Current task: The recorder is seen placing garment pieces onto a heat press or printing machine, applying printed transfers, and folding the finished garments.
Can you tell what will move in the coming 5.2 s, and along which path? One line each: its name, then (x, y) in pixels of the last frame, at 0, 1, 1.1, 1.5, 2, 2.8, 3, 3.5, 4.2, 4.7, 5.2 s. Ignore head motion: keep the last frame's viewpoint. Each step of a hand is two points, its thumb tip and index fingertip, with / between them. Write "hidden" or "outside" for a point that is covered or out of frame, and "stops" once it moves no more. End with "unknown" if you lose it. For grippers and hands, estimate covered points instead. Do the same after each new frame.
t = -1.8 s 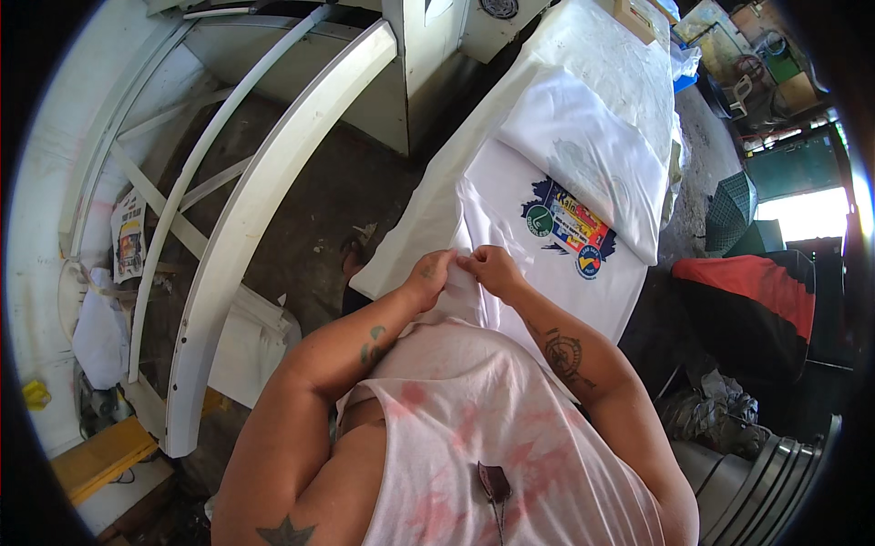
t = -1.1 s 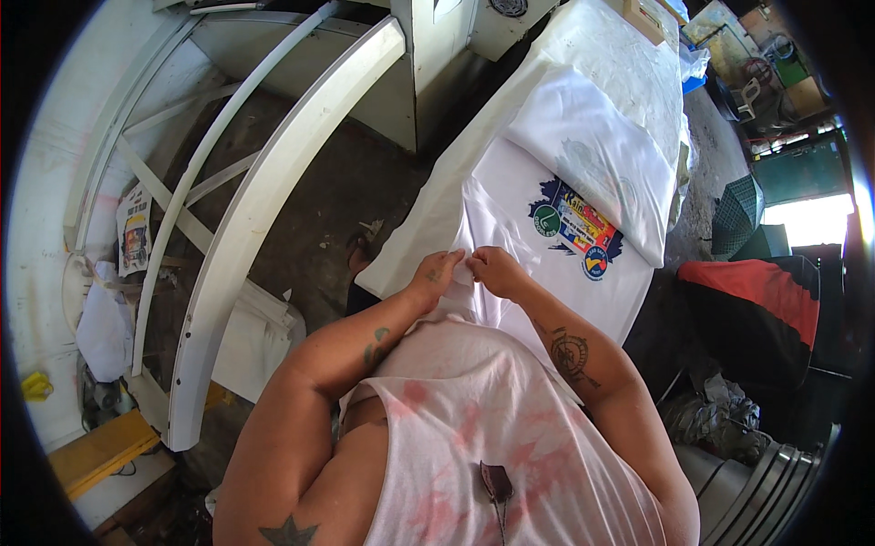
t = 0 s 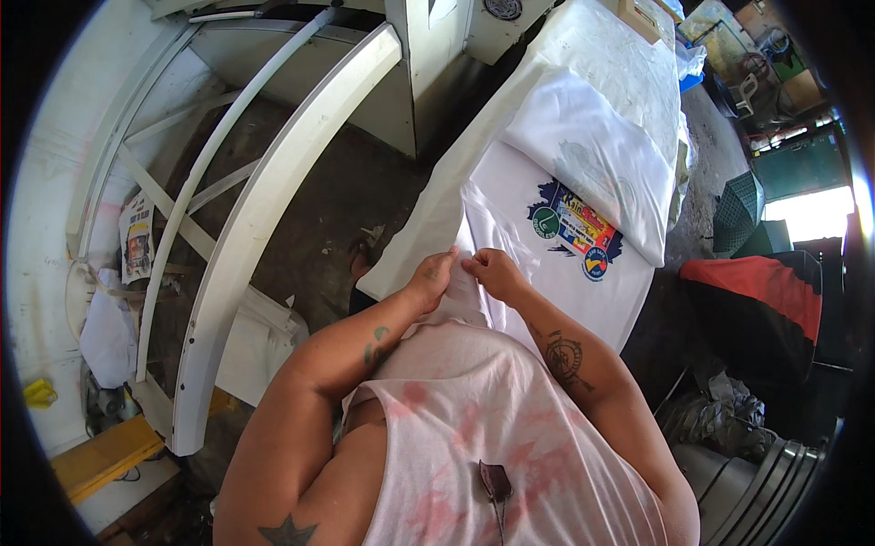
right hand: (465, 263)/(476, 275) (487, 258)/(490, 264) (500, 245)/(508, 251) (472, 264)/(473, 275) (466, 259)/(473, 270) (471, 258)/(478, 270) (468, 271)/(471, 281) (498, 253)/(498, 259) (491, 260)/(496, 271) (474, 266)/(477, 277) (468, 261)/(472, 272)

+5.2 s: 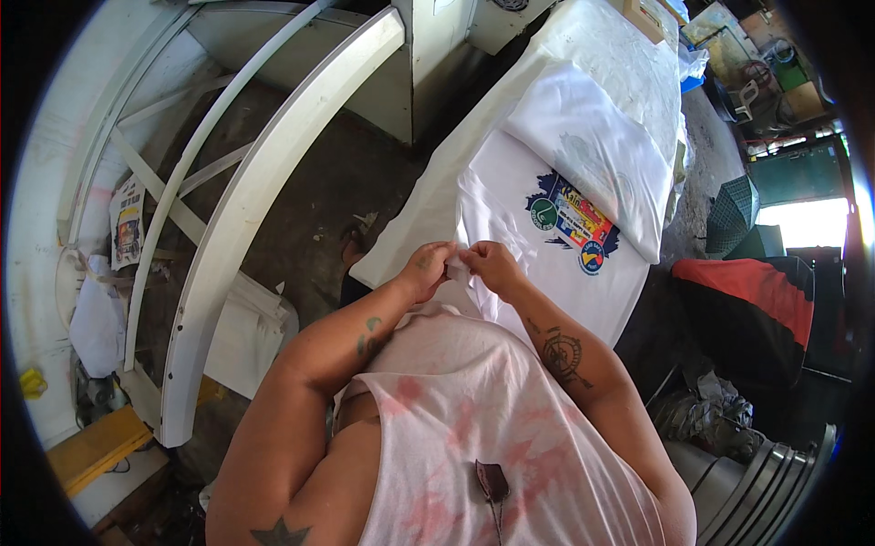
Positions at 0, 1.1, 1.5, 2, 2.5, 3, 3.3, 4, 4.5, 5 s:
folded bundle of white printed shirt panels: (592, 147) (592, 147) (592, 147) (592, 147) (592, 147) (589, 153) (588, 157) (601, 146) (631, 51) (624, 77)
bundle of white printed shirt panels: (554, 246) (540, 246) (548, 235) (555, 238) (543, 217) stops
left hand: (457, 246)/(463, 252) (406, 261)/(405, 259) (494, 296)/(467, 278) (540, 268)/(533, 252) (592, 229)/(578, 229) (615, 222)/(612, 227) (614, 228)/(611, 228) (585, 97)/(565, 87) outside (574, 100)/(541, 97)
right hand: (463, 253)/(467, 264) (506, 234)/(505, 240) (510, 232)/(510, 236) (572, 350)/(586, 332) (625, 283)/(632, 270) (648, 266)/(637, 265) (646, 221)/(634, 223) (700, 175)/(690, 173) (737, 99)/(729, 94) (785, 132)/(783, 127)

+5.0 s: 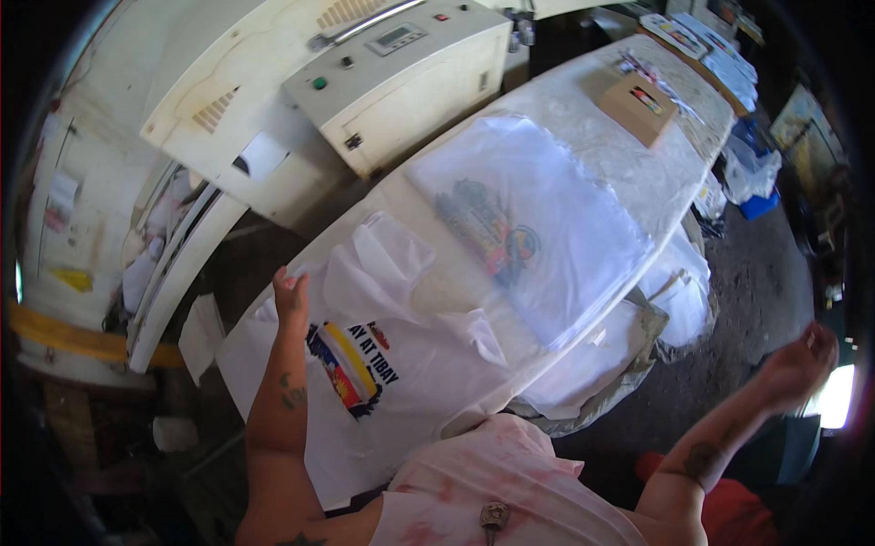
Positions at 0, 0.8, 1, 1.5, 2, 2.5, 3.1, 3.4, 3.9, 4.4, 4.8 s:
bundle of white printed shirt panels: (376, 355) (348, 366) (338, 367) (303, 373) (384, 335) (387, 336) (396, 278) (421, 268) (573, 150) (532, 223) (532, 223)
white shirt panel with colorful print: hidden hidden hidden (346, 379) (346, 379) (346, 379) (346, 379) (346, 379) (346, 379) (346, 379) (370, 371)
left hand: (310, 275)/(289, 269) (358, 442)/(343, 431) (345, 446)/(334, 433) (372, 426)/(359, 403) (390, 421)/(389, 415) (370, 383)/(382, 378) (264, 192)/(236, 185) (233, 156)/(198, 142) (409, 50)/(359, 48) (367, 309)/(348, 288) (349, 327)/(337, 331)
right hand: (824, 342)/(823, 326) (343, 392)/(352, 383) (317, 357)/(328, 351) (310, 291)/(299, 272) (455, 397)/(455, 404) (428, 425)/(423, 425) (588, 371)/(606, 327) (690, 339)/(697, 287) (747, 268)/(746, 247) (557, 388)/(558, 384) (486, 365)/(485, 350)

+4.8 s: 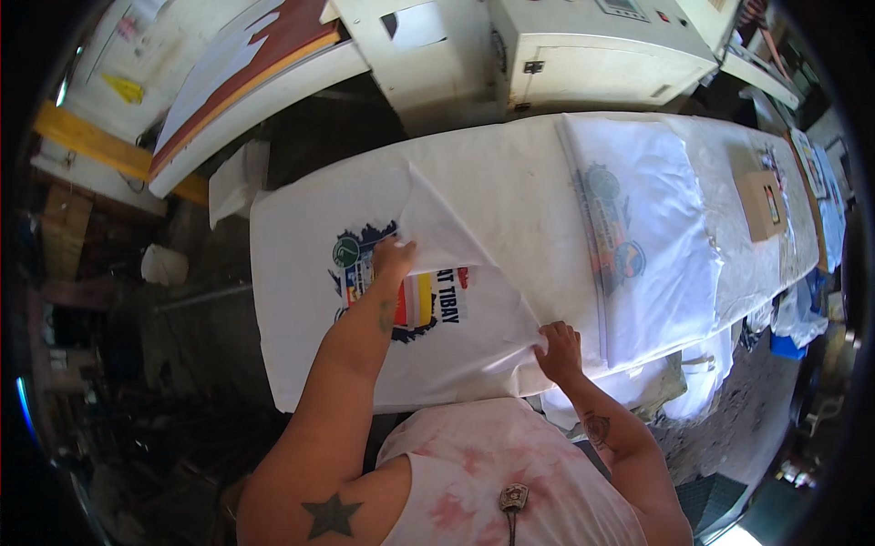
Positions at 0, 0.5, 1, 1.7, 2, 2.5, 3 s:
white shirt panel with colorful print: (403, 293) (403, 288) (405, 285) (402, 279) (404, 282) (403, 279) (406, 269)
left hand: (411, 242)/(394, 240) (473, 174)/(466, 167) (490, 219)/(493, 199) (523, 189)/(532, 177) (505, 224)/(499, 196) (501, 227)/(491, 194) (316, 379)/(294, 367)
right hand: (539, 344)/(545, 330) (572, 341)/(569, 339) (546, 363)/(557, 365) (542, 365)/(554, 365) (543, 367)/(554, 366) (547, 367)/(560, 367) (554, 363)/(563, 360)

